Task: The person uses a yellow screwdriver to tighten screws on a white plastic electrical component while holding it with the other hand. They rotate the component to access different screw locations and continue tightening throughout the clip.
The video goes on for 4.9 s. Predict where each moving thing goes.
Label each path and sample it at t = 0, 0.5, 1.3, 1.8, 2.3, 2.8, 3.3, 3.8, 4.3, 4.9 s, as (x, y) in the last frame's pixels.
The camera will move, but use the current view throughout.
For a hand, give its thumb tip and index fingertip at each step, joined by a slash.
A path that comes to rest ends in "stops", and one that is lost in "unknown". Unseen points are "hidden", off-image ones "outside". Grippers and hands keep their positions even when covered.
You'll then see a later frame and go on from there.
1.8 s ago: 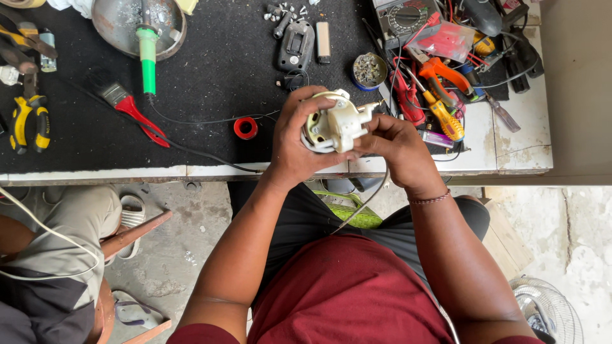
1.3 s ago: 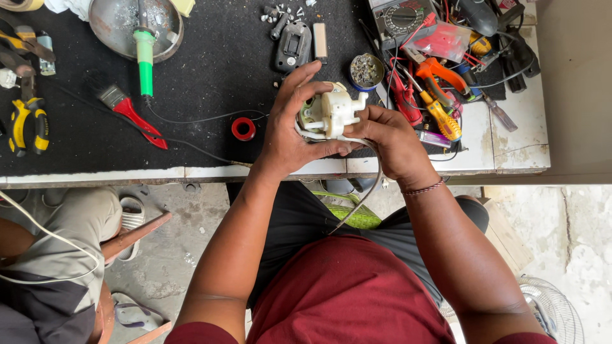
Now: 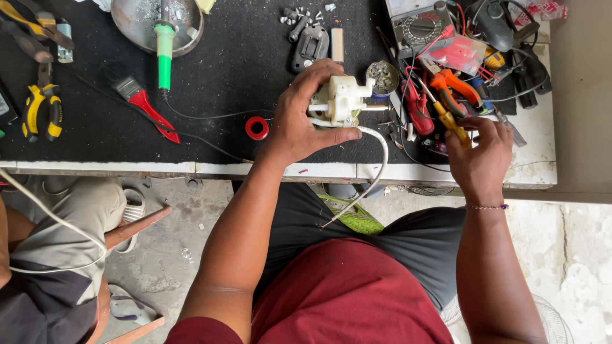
white plastic fan motor assembly with cord: (341, 100) (342, 97) (346, 95) (347, 95) (353, 98) (348, 92) (343, 88) (356, 97) (345, 86) (330, 80)
yellow screwdriver with blue cap: (445, 117) (466, 123) (437, 128) (430, 131) (408, 128) (411, 92) (401, 83) (410, 72) (411, 83) (389, 64)
left hand: (359, 134)/(341, 78) (359, 130)/(341, 75) (364, 127)/(343, 70) (366, 127)/(345, 71) (373, 129)/(351, 74) (370, 126)/(345, 65) (365, 120)/(338, 63) (376, 131)/(351, 71) (365, 119)/(336, 61) (356, 107)/(325, 59)
right hand: (453, 134)/(462, 126) (471, 137)/(490, 126) (442, 136)/(492, 117) (431, 138)/(479, 120) (392, 136)/(427, 92) (419, 95)/(435, 23) (400, 74)/(417, 18) (407, 53)/(421, 10) (401, 85)/(417, 31) (385, 57)/(382, 21)

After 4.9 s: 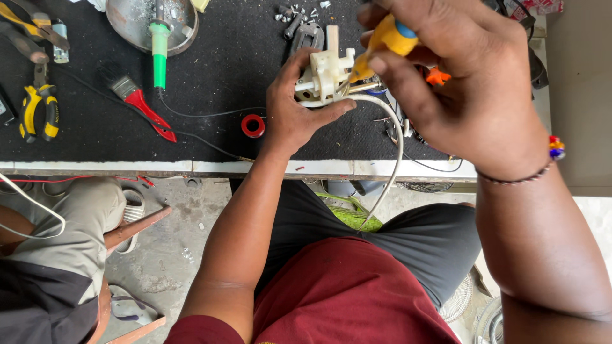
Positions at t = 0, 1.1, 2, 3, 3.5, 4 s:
yellow screwdriver with blue cap: (373, 54) (355, 46) (360, 47) (358, 47) (361, 45) (367, 41)
right hand: (374, 50)/(370, 14) (352, 34)/(360, 40) (358, 44)/(351, 21) (325, 46)/(353, 34) (365, 38)/(345, 19) (341, 36)/(363, 27)

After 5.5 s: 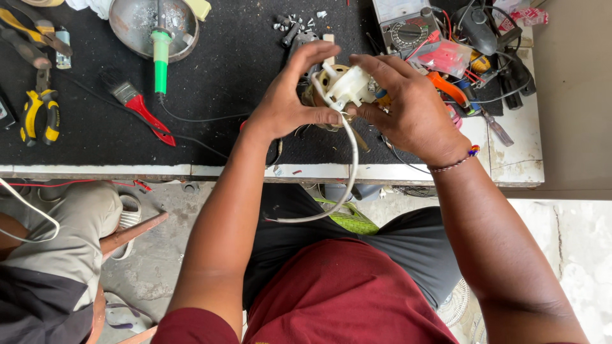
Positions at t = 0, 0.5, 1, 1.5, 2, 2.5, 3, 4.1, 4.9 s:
white plastic fan motor assembly with cord: (342, 89) (346, 88) (339, 88) (332, 88) (333, 88) (332, 93) (332, 95) (336, 101) (341, 107)
yellow screwdriver with blue cap: (382, 97) (379, 101) (373, 103) (364, 103) (366, 102) (367, 107) (366, 109) (464, 85) (385, 93)
left hand: (339, 120)/(331, 46) (323, 109)/(331, 98) (319, 103)/(325, 95) (301, 97)/(318, 94) (309, 99)/(320, 100) (302, 123)/(320, 103) (317, 109)/(312, 102) (330, 80)/(343, 76) (365, 133)/(351, 87)
right hand: (346, 109)/(352, 59) (338, 114)/(359, 57) (341, 112)/(354, 53) (330, 114)/(346, 54) (332, 116)/(347, 56) (332, 122)/(342, 64) (331, 121)/(340, 64) (423, 59)/(432, 35) (440, 36)/(412, 57)

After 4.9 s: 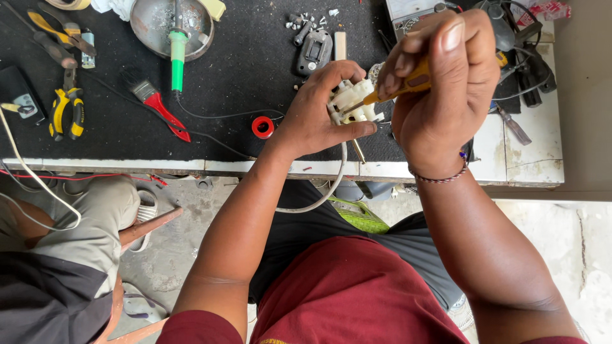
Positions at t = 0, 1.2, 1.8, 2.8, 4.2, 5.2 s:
white plastic fan motor assembly with cord: (352, 103) (353, 103) (341, 95) (337, 97) (341, 97) (342, 100)
yellow screwdriver with blue cap: (394, 87) (376, 70) (376, 70) (358, 71) (371, 69) (371, 70)
left hand: (375, 130)/(362, 83) (374, 125)/(361, 79) (358, 117)/(346, 72) stops
right hand: (449, 29)/(421, 51) (370, 68)/(376, 16) (351, 77)/(376, 10) (343, 77)/(355, 6) (352, 71)/(361, 14) (345, 77)/(365, 17)

